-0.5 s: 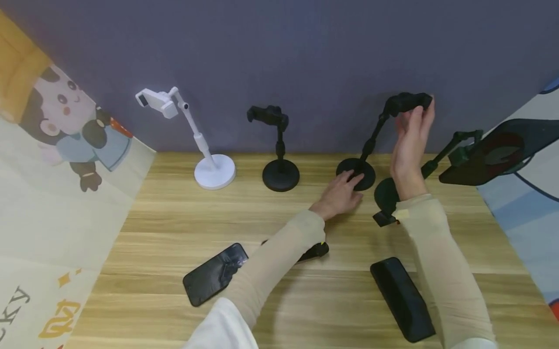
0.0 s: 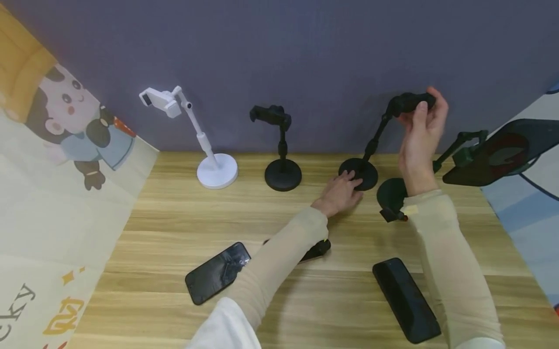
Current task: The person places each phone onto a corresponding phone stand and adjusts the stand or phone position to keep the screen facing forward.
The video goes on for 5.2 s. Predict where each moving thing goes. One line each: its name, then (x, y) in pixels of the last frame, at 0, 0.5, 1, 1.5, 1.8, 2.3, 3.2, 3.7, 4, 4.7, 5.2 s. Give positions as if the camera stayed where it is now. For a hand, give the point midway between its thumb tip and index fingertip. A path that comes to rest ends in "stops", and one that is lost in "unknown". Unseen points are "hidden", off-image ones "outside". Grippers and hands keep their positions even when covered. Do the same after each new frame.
black phone stand: (374, 142) (373, 145) (372, 151) (370, 160) (370, 164) stops
left hand: (367, 187) (365, 186) (362, 192) (358, 201) (358, 204) (357, 208) (358, 209) (357, 210) (358, 210) (357, 214) (358, 230)
right hand: (434, 94) (430, 99) (426, 110) (424, 123) (425, 127) (425, 131) (425, 130) (421, 128) (422, 128) (423, 134) (397, 168)

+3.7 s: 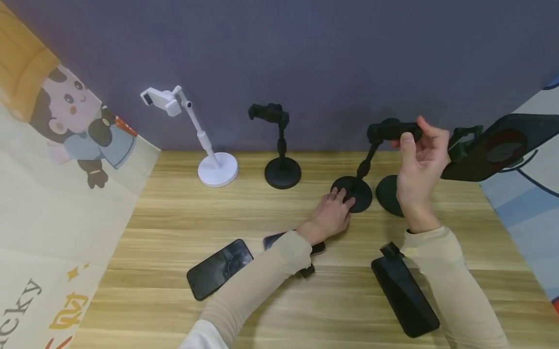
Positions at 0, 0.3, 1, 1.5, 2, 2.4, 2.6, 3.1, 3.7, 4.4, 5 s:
black smartphone: (405, 296) (405, 296) (405, 296) (405, 296) (405, 296) (405, 296) (405, 296) (406, 297) (398, 283) (391, 270) (388, 262)
left hand: (356, 207) (357, 207) (356, 211) (356, 226) (354, 239) (348, 240) stops
right hand: (417, 125) (417, 125) (418, 131) (394, 165) (369, 210) (374, 232) (376, 242) (379, 264) (375, 255) (376, 243) (373, 237)

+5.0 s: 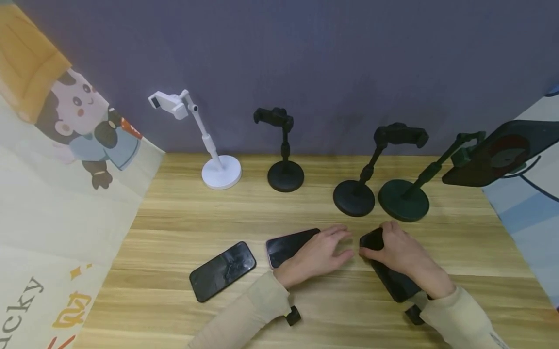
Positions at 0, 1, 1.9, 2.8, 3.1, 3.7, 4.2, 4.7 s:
black smartphone: (390, 266) (381, 237) (382, 208) (387, 201) (386, 199) (386, 197) (386, 197) (396, 194)
left hand: (357, 244) (367, 239) (374, 231) (373, 222) (375, 219) (373, 216) (370, 216) (368, 219)
right hand: (376, 240) (380, 213) (391, 191) (395, 183) (395, 181) (395, 180) (395, 181) (405, 178)

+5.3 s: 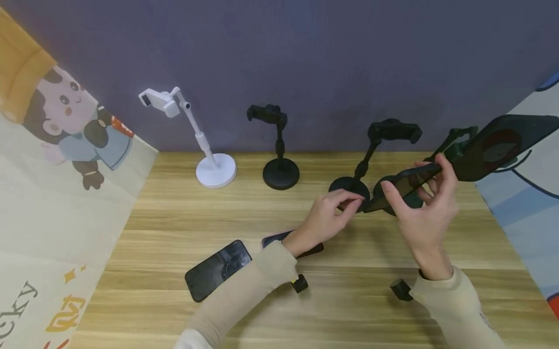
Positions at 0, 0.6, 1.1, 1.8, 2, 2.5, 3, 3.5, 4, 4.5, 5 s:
black phone stand: (363, 165) (363, 165) (363, 165) (367, 167) (367, 167) (367, 167) (368, 167) (368, 167) (369, 168) (368, 169) (362, 179)
black smartphone: (401, 187) (402, 188) (401, 190) (397, 192) (395, 192) (400, 184) (410, 164) (411, 150) (411, 141) (408, 140) (405, 134)
left hand: (366, 202) (378, 146) (385, 129) (390, 128) stops
right hand: (415, 168) (412, 171) (411, 175) (406, 178) (404, 179) (408, 170) (417, 152) (421, 134) (419, 123) (416, 120) (418, 108)

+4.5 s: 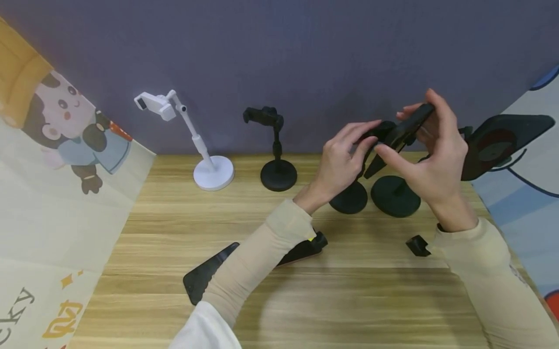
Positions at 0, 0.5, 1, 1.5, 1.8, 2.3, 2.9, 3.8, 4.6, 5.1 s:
black phone stand: (362, 169) (357, 178) (358, 177) (358, 177) (359, 176) (360, 174) (361, 174) (362, 172) (358, 184) (358, 183)
black smartphone: (399, 139) (396, 134) (399, 130) stops
right hand: (406, 120) (408, 107) (412, 101) (412, 101) (413, 101) (413, 97) (415, 97) (416, 98) (417, 101) (409, 123)

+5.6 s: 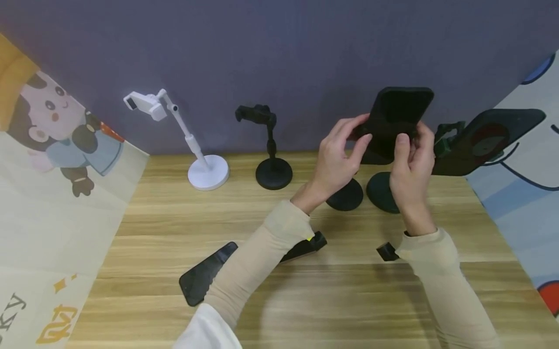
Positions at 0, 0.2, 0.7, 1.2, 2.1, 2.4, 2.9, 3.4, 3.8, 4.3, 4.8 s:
black phone stand: (353, 180) (353, 181) (353, 181) (354, 181) (354, 164) stops
left hand: (375, 126) (376, 126) (374, 128) (372, 129) (351, 177) (342, 198) (317, 223) (301, 227) (287, 214) (256, 166) (229, 115)
right hand: (409, 123) (411, 124) (410, 126) (409, 125) (372, 169) (356, 176) (330, 201) (319, 213) (315, 212) (306, 203) (292, 189)

